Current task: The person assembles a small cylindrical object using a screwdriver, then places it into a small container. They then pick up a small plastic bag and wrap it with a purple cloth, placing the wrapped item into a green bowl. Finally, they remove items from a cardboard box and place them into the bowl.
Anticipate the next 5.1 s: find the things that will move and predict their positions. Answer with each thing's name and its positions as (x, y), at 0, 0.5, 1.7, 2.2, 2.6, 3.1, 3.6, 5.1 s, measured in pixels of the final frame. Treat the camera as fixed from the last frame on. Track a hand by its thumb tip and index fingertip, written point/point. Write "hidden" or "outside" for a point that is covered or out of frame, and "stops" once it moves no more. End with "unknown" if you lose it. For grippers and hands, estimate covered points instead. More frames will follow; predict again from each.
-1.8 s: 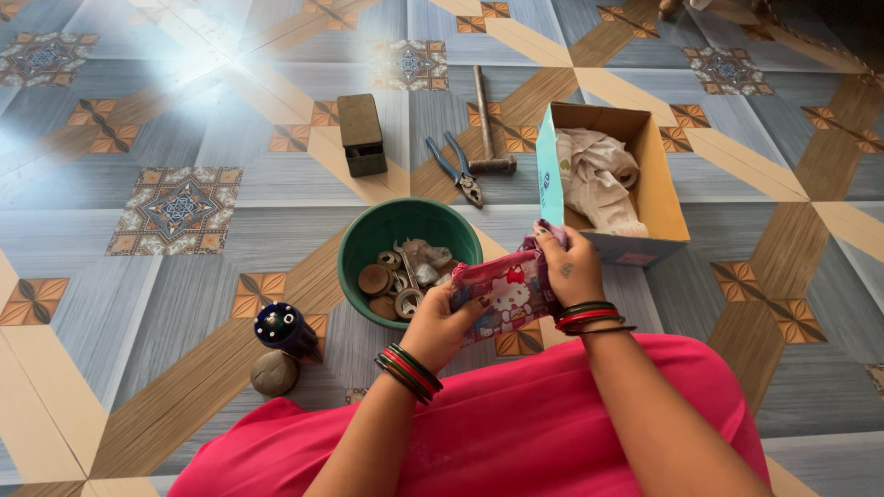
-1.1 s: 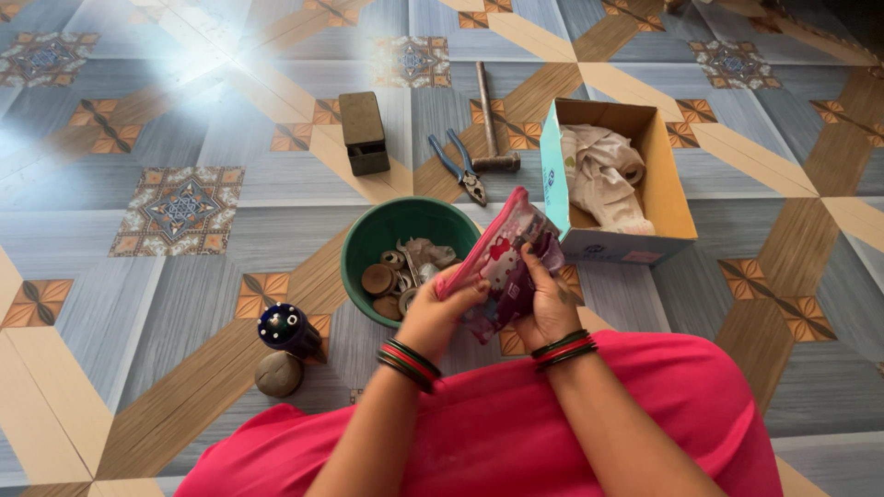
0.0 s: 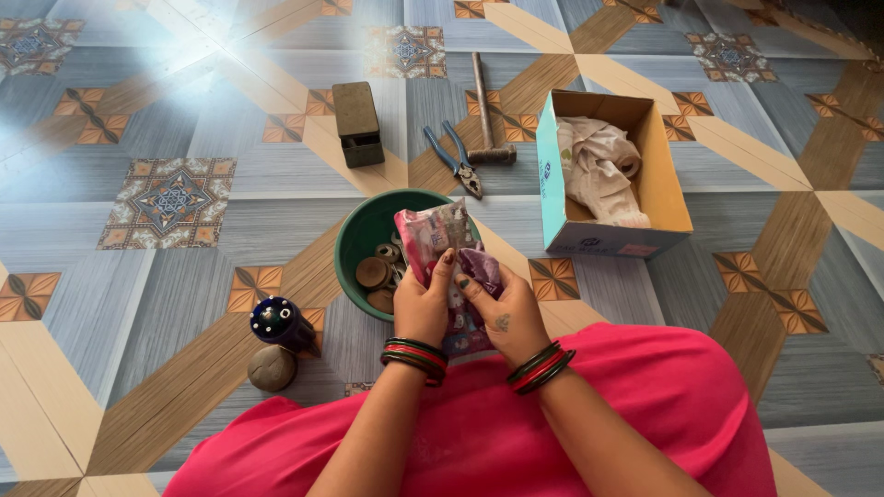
pink Hello Kitty plastic pouch: (442, 273) (447, 274) (491, 281) (489, 274) (476, 319) (488, 273) (488, 266) (495, 286)
purple patterned cloth: (478, 272) (522, 265) (506, 255) (498, 252) (460, 230) (463, 290) (418, 245) (479, 294)
left hand: (449, 256)/(446, 258) (430, 247)/(447, 243) (494, 314)/(510, 274) (501, 317)/(517, 274) (469, 265)/(456, 223) (479, 291)/(476, 273) (424, 250)/(415, 233) (481, 280)/(458, 280)
right hand: (461, 276)/(458, 265) (537, 242)/(520, 240) (508, 305)/(500, 263) (514, 297)/(509, 260) (491, 323)/(466, 278) (506, 277)/(501, 240) (507, 279)/(502, 248) (507, 278)/(495, 264)

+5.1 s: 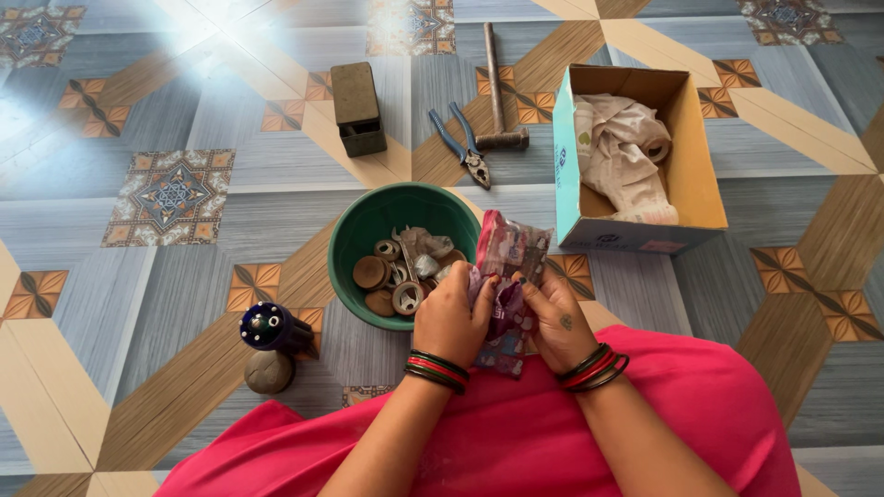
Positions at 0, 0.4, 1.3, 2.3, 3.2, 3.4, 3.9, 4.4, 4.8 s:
pink Hello Kitty plastic pouch: (508, 287) (521, 274) (499, 263) (505, 286) (522, 270) (518, 266) (507, 285) (519, 271) (501, 271)
purple patterned cloth: (490, 295) (485, 290) (441, 274) (472, 243) (482, 261) (463, 253) (489, 230) (455, 264) (424, 247)
left hand: (492, 281)/(469, 281) (491, 283)/(475, 280) (443, 250)/(429, 248) (497, 278)/(473, 262) (481, 286)/(474, 249) (463, 271)/(455, 243) (489, 277)/(470, 244) (473, 267)/(446, 269) (444, 252)/(414, 241)
right hand: (520, 278)/(508, 262) (540, 258)/(532, 245) (520, 278)/(511, 268) (492, 320)/(485, 294) (521, 295)/(513, 271) (534, 277)/(528, 258) (497, 315)/(486, 295) (542, 276)/(537, 259) (514, 288)/(509, 261)

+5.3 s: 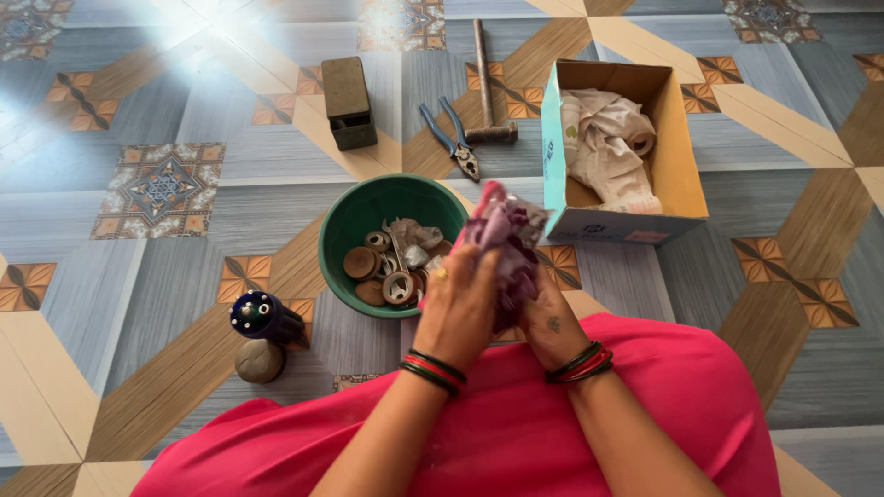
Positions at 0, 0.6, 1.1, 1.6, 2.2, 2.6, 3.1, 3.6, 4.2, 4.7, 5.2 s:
pink Hello Kitty plastic pouch: (504, 248) (514, 246) (484, 297) (485, 283) (480, 276) (518, 267) (474, 314) (471, 268) (482, 291) (480, 301) (478, 281)
purple patterned cloth: (503, 260) (498, 257) (492, 253) (505, 249) (409, 256) (490, 299) (424, 258) (407, 281) (415, 226) (440, 276) (369, 248)
left hand: (493, 287)/(495, 248) (486, 287)/(485, 243) (483, 272)/(488, 225) (512, 283)/(515, 246) (391, 240)/(406, 237) (498, 293)/(491, 288) (406, 240)/(420, 245) (393, 249)/(397, 238) (414, 242)/(409, 211) (428, 239)/(417, 266) (328, 227)/(356, 226)
right hand: (507, 284)/(509, 242) (517, 280)/(515, 241) (498, 322)/(483, 280) (498, 307)/(490, 282) (507, 293)/(493, 259) (528, 267)/(522, 252) (484, 310)/(465, 287) (557, 250)/(520, 245) (509, 287)/(501, 271) (497, 299)/(486, 282) (522, 276)/(514, 264)

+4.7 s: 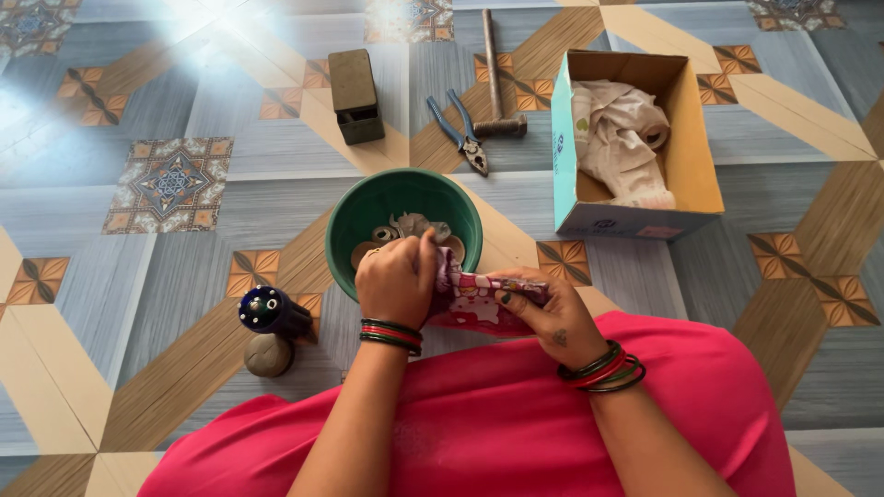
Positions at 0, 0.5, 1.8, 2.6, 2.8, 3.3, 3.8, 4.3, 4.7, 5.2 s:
pink Hello Kitty plastic pouch: (483, 298) (481, 278) (501, 282) (469, 280) (465, 280) (477, 264) (454, 250) (477, 268) (493, 319) (512, 269)
purple patterned cloth: (442, 273) (371, 246) (432, 250) (384, 248) (363, 251) (480, 233) (503, 246) (403, 235) (435, 237) (494, 281)
left hand: (429, 237)/(419, 264) (330, 225)/(357, 224) (441, 246)/(435, 251) (374, 227)/(389, 253) (341, 228)/(360, 235) (497, 281)/(493, 242) (525, 299)/(518, 251) (408, 232)/(399, 226) (426, 238)/(422, 232) (488, 275)/(472, 252)
right hand: (500, 296)/(489, 280) (526, 273)/(518, 261) (536, 265)/(534, 254) (517, 266)/(508, 256) (518, 264)/(507, 252) (537, 255)/(498, 244) (545, 255)/(511, 241) (550, 256)/(509, 236) (496, 303)/(476, 288) (524, 266)/(516, 239)

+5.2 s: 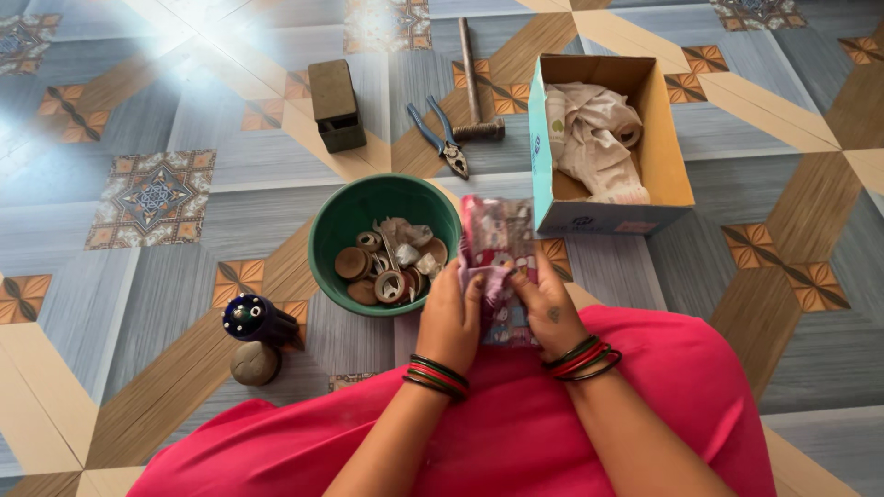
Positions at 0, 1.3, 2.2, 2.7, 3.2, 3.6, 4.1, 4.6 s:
pink Hello Kitty plastic pouch: (500, 271) (499, 266) (476, 298) (453, 281) (468, 311) (458, 275) (459, 268) (460, 265)
purple patterned cloth: (482, 283) (459, 285) (404, 228) (369, 246) (433, 241) (369, 236) (422, 225) (438, 230)
left hand: (476, 277)/(460, 255) (437, 259)/(441, 260) (409, 242)/(399, 228) (369, 236)/(374, 229) (396, 243)/(395, 222) (373, 241)/(372, 226) (455, 273)/(447, 222) (462, 283)/(454, 239)
right hand: (511, 268)/(503, 241) (505, 261)/(496, 247) (484, 298)/(474, 262) (538, 256)/(471, 277) (505, 320)/(471, 320) (486, 297)/(473, 258) (482, 314)/(473, 261) (487, 308)/(476, 259)

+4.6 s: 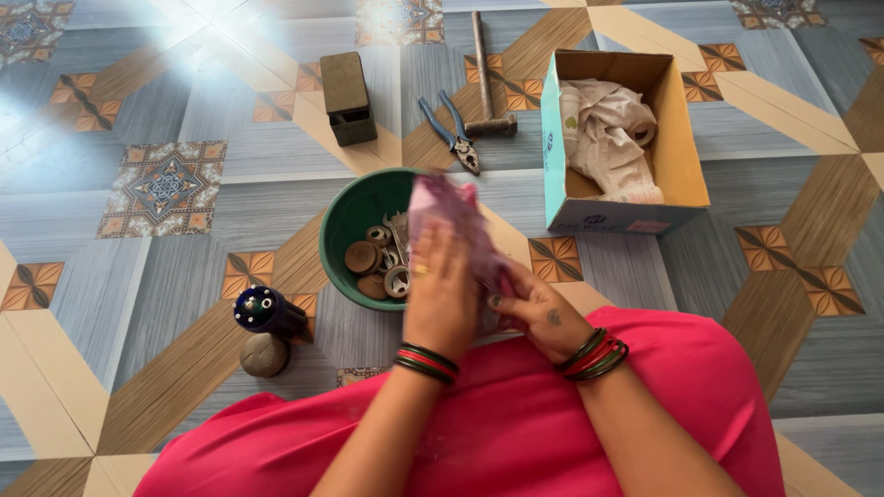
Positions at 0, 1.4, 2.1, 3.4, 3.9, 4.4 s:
pink Hello Kitty plastic pouch: (470, 260) (460, 242) (470, 246) (449, 272) stops
purple patterned cloth: (449, 224) (500, 265) (463, 249) (410, 258) stops
light blue cardboard box: (623, 145) (623, 145) (623, 145) (622, 148) (632, 191) (637, 197)
white bottle with green label: (569, 116) (569, 116) (569, 116) (569, 116) (569, 116) (584, 223)
left hand: (472, 277)/(465, 233) (500, 278)/(489, 236) (475, 260)/(419, 221) (428, 258)/(423, 245) (432, 259)/(427, 250) (434, 259)/(429, 250)
right hand: (497, 302)/(486, 254) (505, 291)/(493, 253) (507, 288)/(492, 243) (581, 216)/(569, 202) (651, 243)/(651, 223) (598, 230)/(598, 223)

